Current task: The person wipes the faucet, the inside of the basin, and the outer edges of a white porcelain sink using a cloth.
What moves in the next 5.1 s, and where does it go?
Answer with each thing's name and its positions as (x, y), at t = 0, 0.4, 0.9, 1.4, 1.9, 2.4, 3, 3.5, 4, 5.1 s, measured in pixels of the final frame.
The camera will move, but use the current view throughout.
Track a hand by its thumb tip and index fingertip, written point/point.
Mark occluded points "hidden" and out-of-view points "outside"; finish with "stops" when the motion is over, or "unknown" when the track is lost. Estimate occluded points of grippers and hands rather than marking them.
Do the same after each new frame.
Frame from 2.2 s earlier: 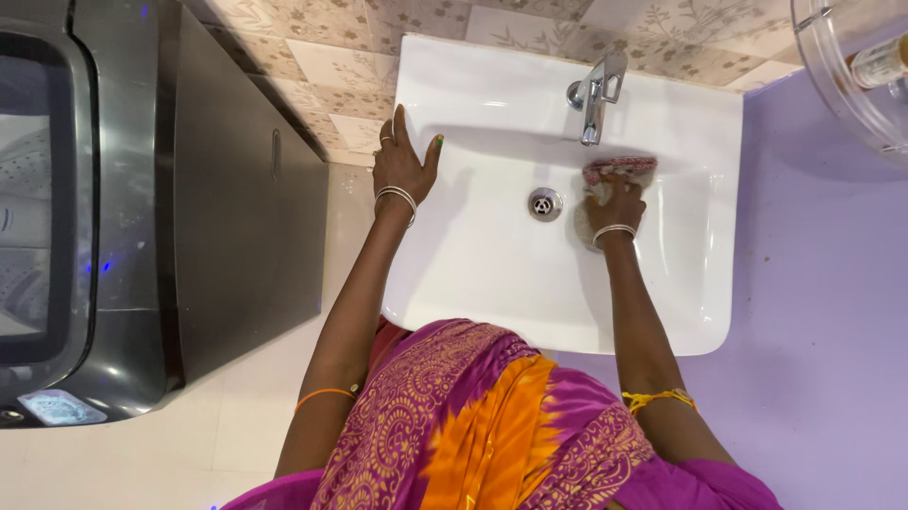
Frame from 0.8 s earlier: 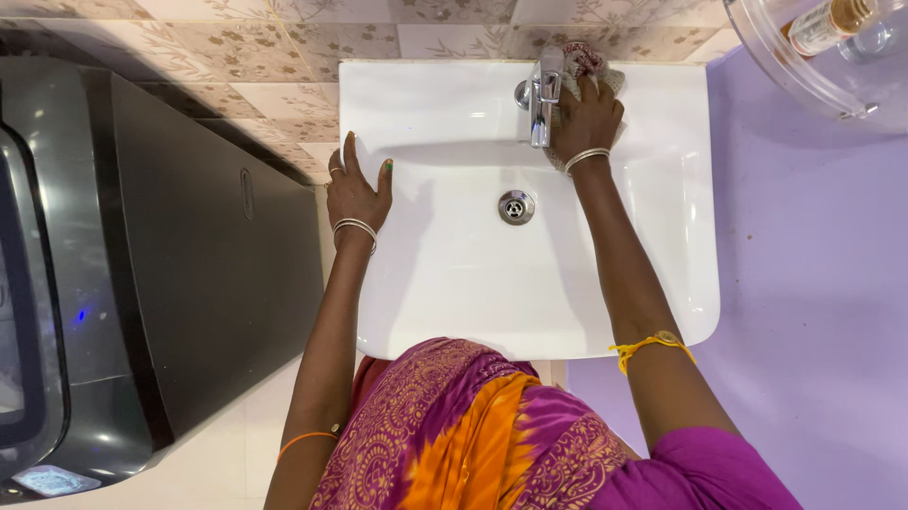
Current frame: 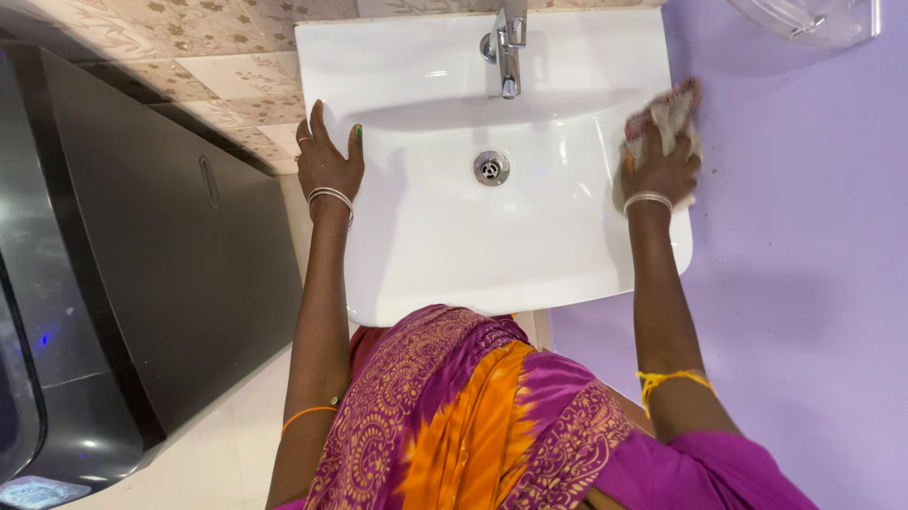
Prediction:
beige cleaning cloth with red trim: (661, 139) (669, 185) (648, 86) (651, 197) (475, 268) (471, 264) (515, 143) (485, 219) (521, 140) (475, 149)
left hand: (359, 128)/(314, 101) (364, 129)/(315, 100) (365, 134)/(318, 101) (366, 133)/(323, 106) (369, 133)/(328, 122) (369, 131)/(329, 122) (364, 127)/(328, 105) stops
right hand: (625, 156)/(655, 127) (639, 187)/(674, 159) (625, 109)/(638, 53) (646, 231)/(632, 198) (470, 313)/(460, 277) (463, 293)/(451, 263) (482, 163)/(507, 130) (486, 249)/(472, 224) (488, 164)/(508, 122) (444, 175)/(466, 131)

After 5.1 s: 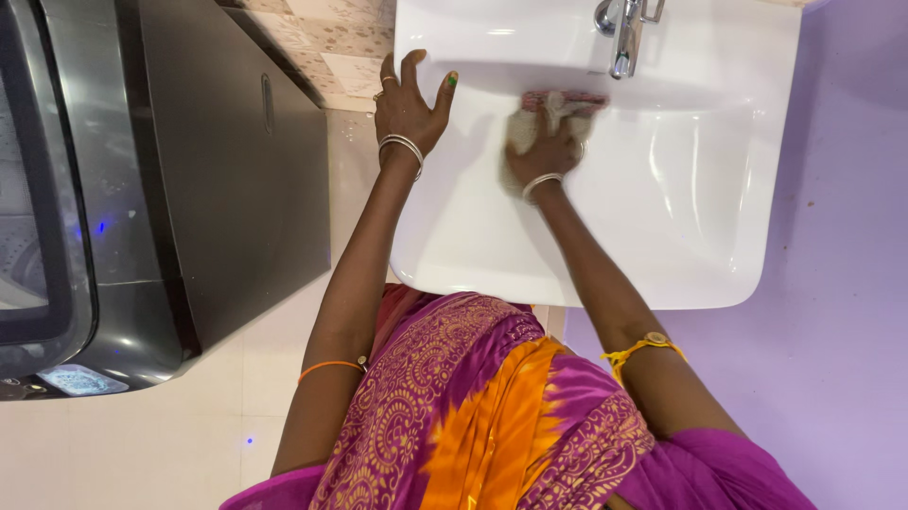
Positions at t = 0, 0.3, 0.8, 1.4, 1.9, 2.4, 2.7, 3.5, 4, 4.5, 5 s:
beige cleaning cloth with red trim: (550, 127) (458, 186) (661, 188) (535, 51) (634, 66) (588, 55) (568, 6) (669, 67) (685, 36) (666, 126) (503, 185)
right hand: (510, 148)/(546, 107) (448, 218)/(441, 169) (633, 186)/(659, 153) (507, 104)/(517, 54) (599, 102)/(633, 54) (558, 94)/(584, 38) (536, 36)/outside (632, 97)/(652, 43) (647, 49)/(662, 11) (631, 120)/(677, 100) (500, 218)/(489, 183)

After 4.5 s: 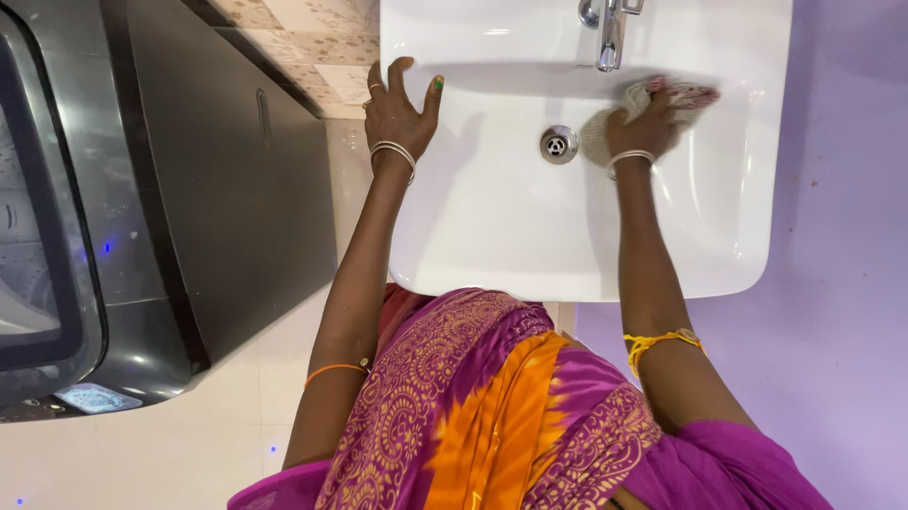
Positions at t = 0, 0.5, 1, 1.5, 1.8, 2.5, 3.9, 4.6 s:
beige cleaning cloth with red trim: (650, 116) (489, 187) (644, 134) (488, 212) (683, 142) (435, 150) (350, 91) outside
left hand: (442, 81)/(407, 62) (437, 77)/(407, 62) (442, 80)/(412, 66) (437, 78)/(409, 66) (432, 76)/(409, 63) (371, 73)/(375, 44) (348, 179)/(338, 161) (365, 176)/(340, 155)
right hand: (615, 113)/(659, 90) (488, 220)/(474, 186) (601, 151)/(624, 113) (492, 244)/(471, 215) (639, 178)/(653, 143) (424, 195)/(419, 142) (350, 140)/(331, 111) (474, 12)/outside

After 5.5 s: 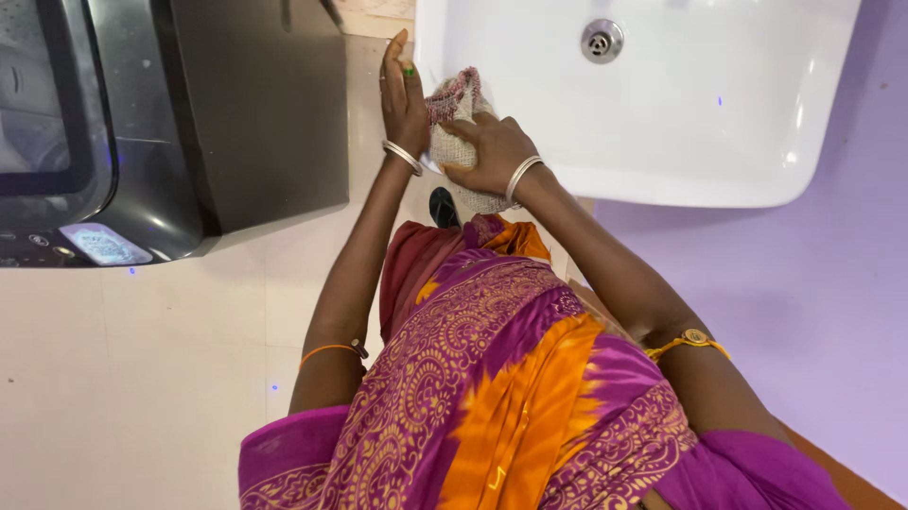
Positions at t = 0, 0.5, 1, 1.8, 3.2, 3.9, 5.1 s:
beige cleaning cloth with red trim: (463, 133) (711, 147) (540, 150) (741, 157) (481, 189) (439, 195) (416, 133)
left hand: (410, 71)/(399, 35) (422, 75)/(386, 37) (434, 79)/(408, 47) (460, 75)/(443, 36) (469, 63)/(455, 26) (369, 118)/(367, 98) (427, 138)/(404, 113)
right hand: (450, 173)/(448, 121) (681, 156)/(706, 132) (515, 190)/(525, 154) (809, 139)/(810, 150) (543, 172)/(516, 156) (411, 198)/(431, 147) (603, 112)/(602, 101)

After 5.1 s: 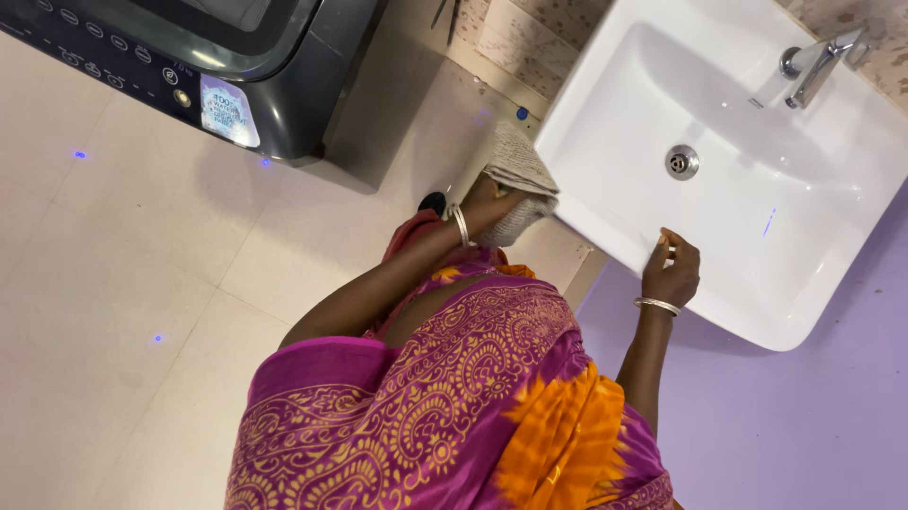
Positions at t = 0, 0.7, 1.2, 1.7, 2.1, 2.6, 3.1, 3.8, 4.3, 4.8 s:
beige cleaning cloth with red trim: (516, 178) (581, 92) (640, 9) (540, 160) (655, 3) (612, 66) (581, 111) outside (585, 106) (573, 123)
left hand: (525, 187)/(513, 158) (604, 102)/(619, 45) outside (586, 147)/(571, 93) outside (639, 37)/outside (606, 134)/(588, 58) outside (618, 110)/(586, 52) (601, 134)/(593, 70)
right hand: (666, 238)/(668, 230) (684, 237)/(678, 230) (695, 241)/(688, 234) (693, 243)/(683, 237) (701, 242)/(692, 235) (707, 242)/(696, 235) (704, 234)/(695, 227) (711, 236)/(702, 228) (704, 221)/(695, 215) (710, 209)/(701, 203)

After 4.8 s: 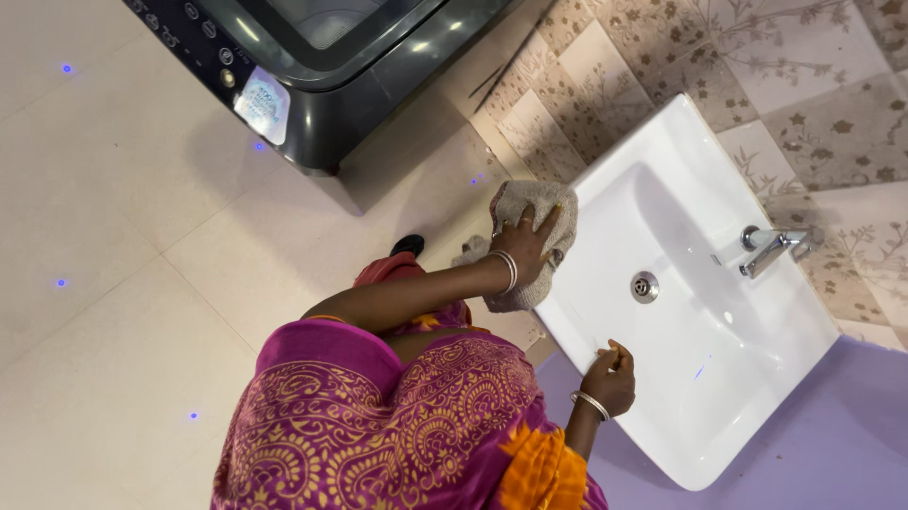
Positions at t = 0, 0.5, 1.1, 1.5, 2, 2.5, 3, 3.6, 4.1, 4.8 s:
beige cleaning cloth with red trim: (528, 238) (625, 147) (607, 150) (474, 260) (522, 204) (637, 136) (628, 149) (530, 234) (580, 361) (595, 414)
left hand: (547, 256)/(556, 203) (642, 160)/(659, 113) (636, 119)/(622, 112) (526, 255)/(532, 244) (555, 229)/(564, 178) (655, 145)/(662, 90) (631, 162)/(642, 120) (533, 226)/(544, 199) (592, 356)/(643, 349) (518, 365)/(535, 347)
right hand: (615, 351)/(610, 344) (615, 357)/(610, 349) (609, 358)/(604, 350) (606, 356)/(601, 347) (607, 356)/(602, 347) (607, 355)/(604, 347) (613, 353)/(608, 345) (611, 339)/(620, 331) (589, 389)/(655, 338) (646, 435)/(689, 445)

